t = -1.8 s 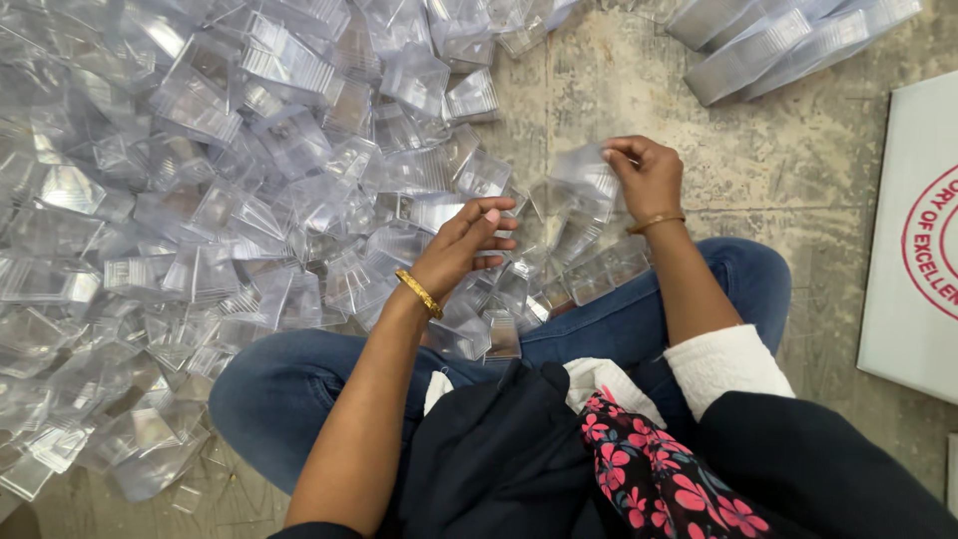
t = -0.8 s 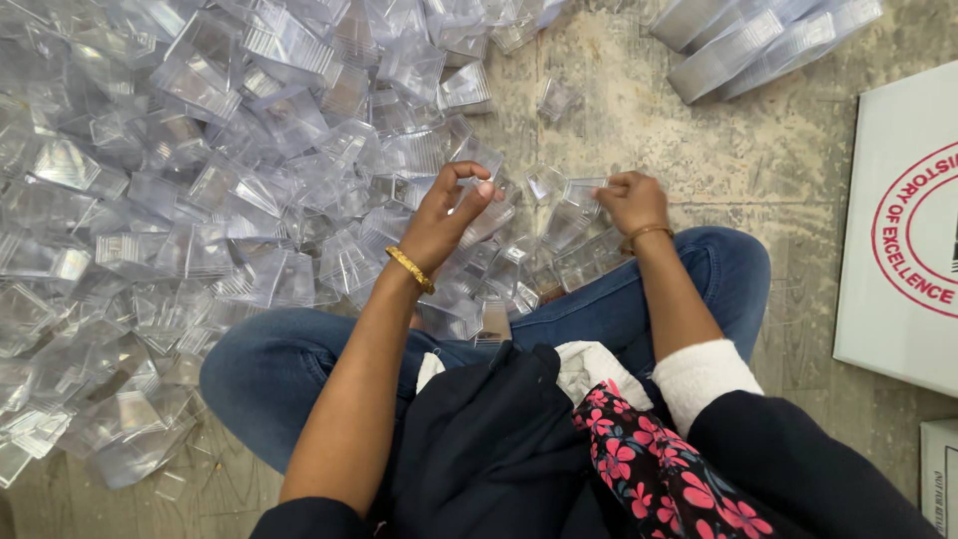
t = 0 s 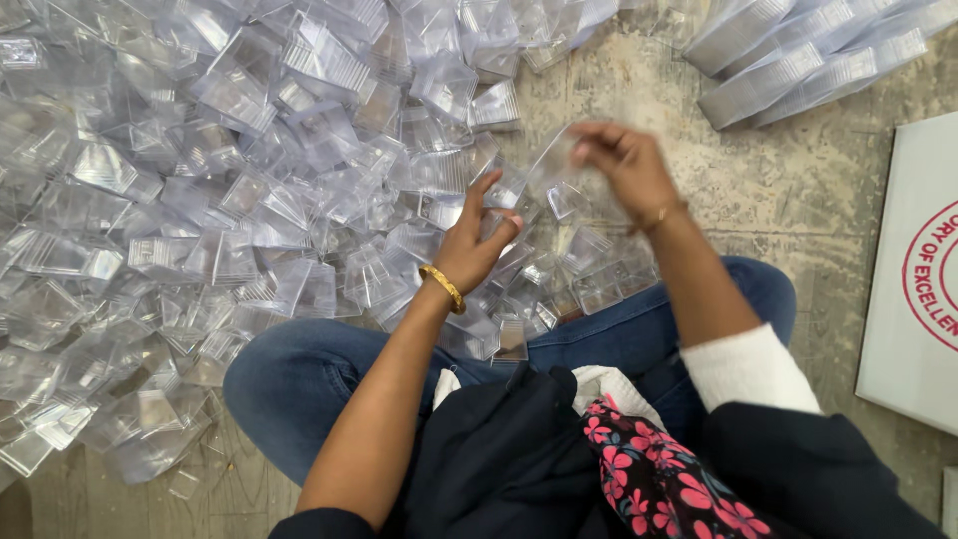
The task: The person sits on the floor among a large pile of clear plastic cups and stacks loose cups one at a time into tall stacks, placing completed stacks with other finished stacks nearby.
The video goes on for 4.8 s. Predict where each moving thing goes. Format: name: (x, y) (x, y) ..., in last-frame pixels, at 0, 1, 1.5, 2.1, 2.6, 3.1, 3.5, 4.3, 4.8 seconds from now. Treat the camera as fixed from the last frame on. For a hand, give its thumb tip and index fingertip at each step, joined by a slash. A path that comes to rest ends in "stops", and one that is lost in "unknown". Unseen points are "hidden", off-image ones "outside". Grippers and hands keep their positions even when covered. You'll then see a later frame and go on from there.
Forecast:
stack of clear plastic cups: (503, 225) (518, 217) (518, 216) (353, 201) (445, 214) (423, 230) (432, 210) (481, 245) (472, 239)
clear plastic cup: (494, 106) (502, 106) (538, 185) hidden hidden hidden hidden hidden hidden
clear plastic cup: hidden hidden hidden hidden hidden (494, 196) (574, 163) hidden hidden
left hand: (512, 224)/(498, 187) (510, 210)/(517, 173) (518, 188)/(514, 144) (324, 141)/(331, 133) (449, 176)/(456, 138) (437, 176)/(440, 136) (423, 145)/(434, 131) (492, 180)/(507, 169) (480, 174)/(486, 172)
right hand: (577, 157)/(570, 135) (514, 118)/(532, 84) (589, 179)/(571, 152) (498, 158)/(494, 150) (533, 185)/(526, 180) (485, 197)/(496, 200) (602, 166)/(594, 154) (538, 172)/(511, 185) (568, 146)/(559, 148)

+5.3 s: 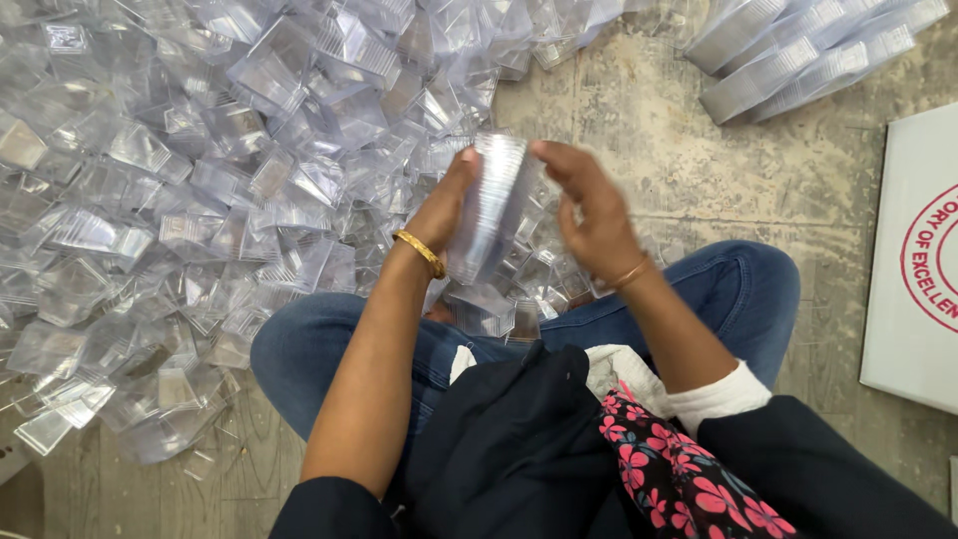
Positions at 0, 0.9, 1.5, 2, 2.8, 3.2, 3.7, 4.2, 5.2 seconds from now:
stack of clear plastic cups: (491, 207) (727, 106) stops
stack of clear plastic cups: hidden hidden hidden hidden (463, 186) (472, 179) (472, 187) (521, 239) (486, 219)
clear plastic cup: hidden hidden hidden hidden (608, 192) (514, 154) hidden hidden hidden
left hand: (471, 152)/(499, 153) (306, 136)/(300, 116) (367, 125)/(296, 105) (488, 164)/(463, 131) (473, 180)/(452, 160) (485, 181)/(477, 142) (461, 137)/(457, 146) (538, 213)/(532, 182) (494, 178)/(479, 173)
right hand: (555, 197)/(534, 149) (700, 101)/(710, 101) (600, 188)/(610, 168) (604, 185)/(610, 170) (627, 192)/(630, 176) (540, 171)/(532, 149) (557, 202)/(558, 199) (547, 213)/(546, 206) (587, 119)/(591, 111)

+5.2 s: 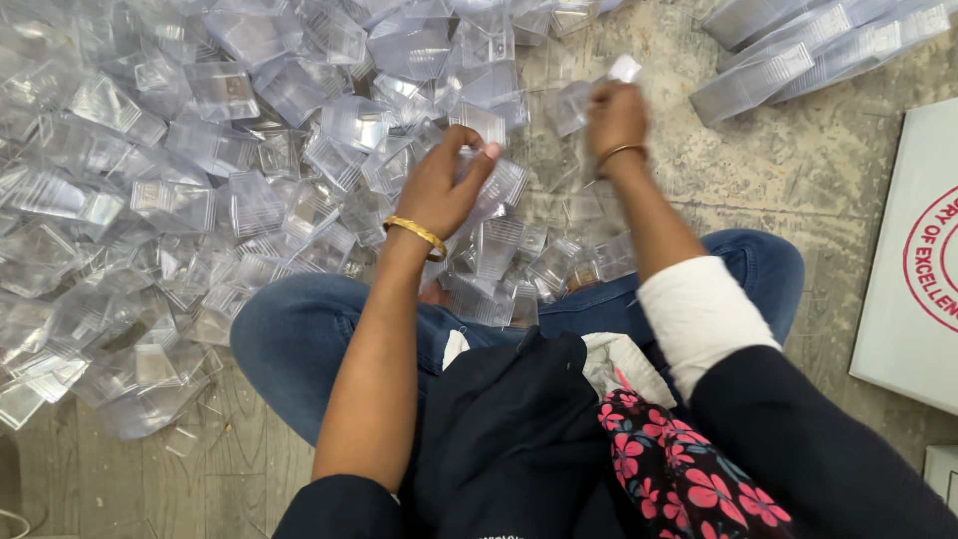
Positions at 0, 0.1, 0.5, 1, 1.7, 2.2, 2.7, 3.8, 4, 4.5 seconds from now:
stack of clear plastic cups: (482, 195) (488, 194) (473, 187) (453, 166) (434, 167) (496, 215) (446, 159) (449, 200) (458, 226) (475, 241)
clear plastic cup: hidden hidden hidden hidden (521, 186) (516, 158) hidden hidden hidden hidden
short stack of clear plastic cups: hidden hidden hidden hidden hidden hidden (504, 212) (576, 190) (582, 183) (579, 194)
left hand: (492, 152)/(476, 146) (505, 160)/(490, 141) (479, 132)/(474, 124) (444, 108)/(455, 111) (415, 97)/(426, 101) (510, 172)/(512, 125) (425, 92)/(443, 67) (464, 153)/(465, 127) (484, 187)/(488, 162) (498, 192)/(516, 167)
right hand: (591, 92)/(595, 84) (610, 106)/(607, 102) (595, 185)/(596, 179) (492, 189)/(490, 159) (548, 170)/(542, 163) (536, 157)/(528, 142) (504, 239)/(514, 227) (582, 229)/(603, 165) (596, 224)/(617, 158) (588, 233)/(601, 159)

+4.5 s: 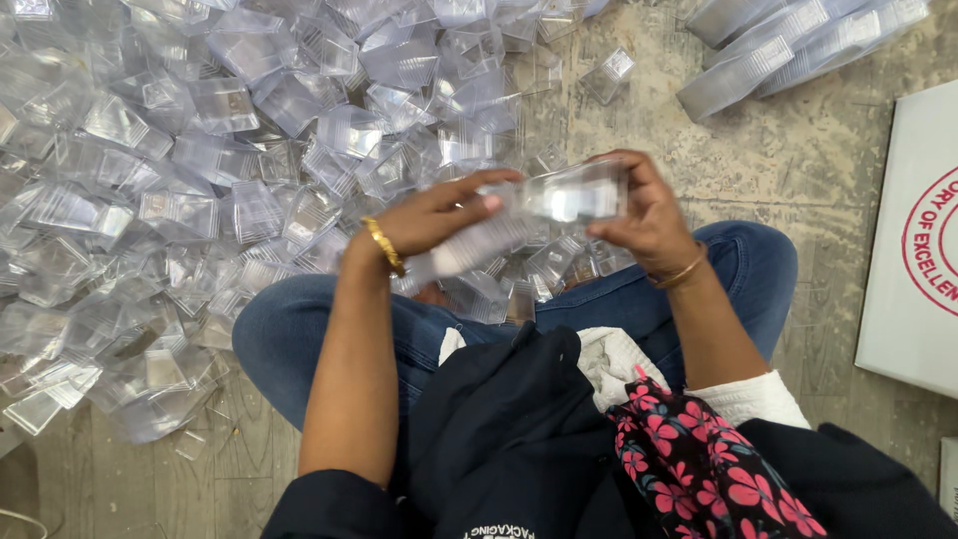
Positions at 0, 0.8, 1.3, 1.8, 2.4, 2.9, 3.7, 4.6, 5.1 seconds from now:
stack of clear plastic cups: (472, 243) (498, 201) (686, 141) (720, 90) (722, 80) stops
stack of clear plastic cups: hidden hidden hidden hidden hidden (503, 218) (447, 202) (462, 193) (455, 192)
clear plastic cup: hidden hidden hidden hidden hidden hidden (493, 178) (509, 179) (503, 157)
left hand: (495, 196)/(513, 172) (472, 148)/(509, 161) (491, 173)/(506, 163) (420, 145)/(418, 124) (450, 203)/(447, 156) (505, 197)/(501, 173) (458, 158)/(464, 152) (462, 145)/(474, 148) (453, 147)/(469, 147)
right hand: (586, 234)/(597, 161) (532, 234)/(511, 173) (663, 134)/(699, 135) (694, 100)/(726, 102) (481, 253)/(474, 214) (532, 195)/(526, 180) (499, 250)/(484, 231) (536, 161)/(513, 135) (504, 188)/(513, 130)

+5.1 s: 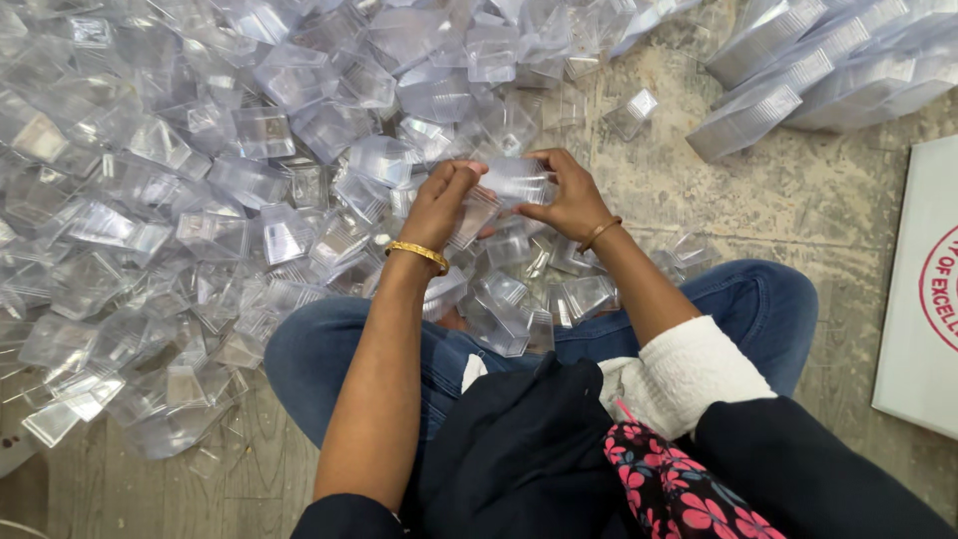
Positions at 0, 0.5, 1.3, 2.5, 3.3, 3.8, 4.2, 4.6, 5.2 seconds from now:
stack of clear plastic cups: (470, 214) (483, 238) (446, 183) (482, 188) (486, 258) (469, 290) (453, 285) (463, 244) (471, 211)
clear plastic cup: (518, 181) (549, 214) hidden hidden hidden hidden hidden hidden hidden
clear plastic cup: hidden hidden hidden (524, 224) (571, 227) (565, 315) (524, 301) (562, 192) hidden
left hand: (471, 170)/(485, 171) (501, 204)/(500, 185) (419, 132)/(436, 139) (476, 145)/(477, 127) (521, 226)/(515, 220) (509, 264)/(511, 279) (488, 264)/(472, 272) (489, 187)/(483, 202) (480, 157)/(470, 165)
right hand: (517, 211)/(529, 155) (551, 256)/(546, 191) (531, 179)/(533, 175) (543, 235)/(555, 223) (588, 243)/(589, 205) (586, 333)/(572, 289) (540, 303)/(533, 273) (568, 204)/(590, 163) (538, 326)/(535, 273)

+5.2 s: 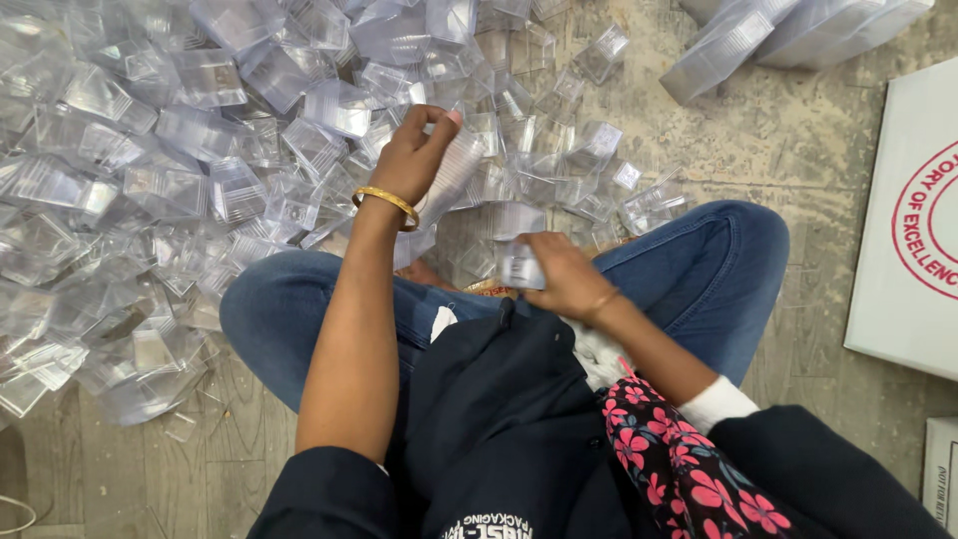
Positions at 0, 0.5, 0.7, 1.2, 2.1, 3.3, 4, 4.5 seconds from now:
stack of clear plastic cups: (449, 175) (450, 178) (449, 179) (441, 163) (500, 240) (456, 160) (469, 177) (482, 197)
clear plastic cup: (521, 265) (507, 136) (505, 104) hidden hidden hidden hidden hidden
clear plastic cup: hidden hidden hidden hidden hidden (548, 185) (571, 154) hidden
left hand: (455, 117)/(446, 127) (456, 127)/(441, 133) (457, 123)/(440, 130) (444, 107)/(428, 109) (541, 201)/(535, 177) (424, 106)/(432, 98) (464, 131)/(464, 127) (483, 135)/(500, 129)
right hand: (523, 291)/(519, 237) (504, 169)/(513, 103) (507, 140)/(521, 64) (478, 236)/(482, 220) (588, 206)/(577, 194) (586, 203)/(592, 162) (579, 153)/(586, 143) (573, 145)/(577, 129)

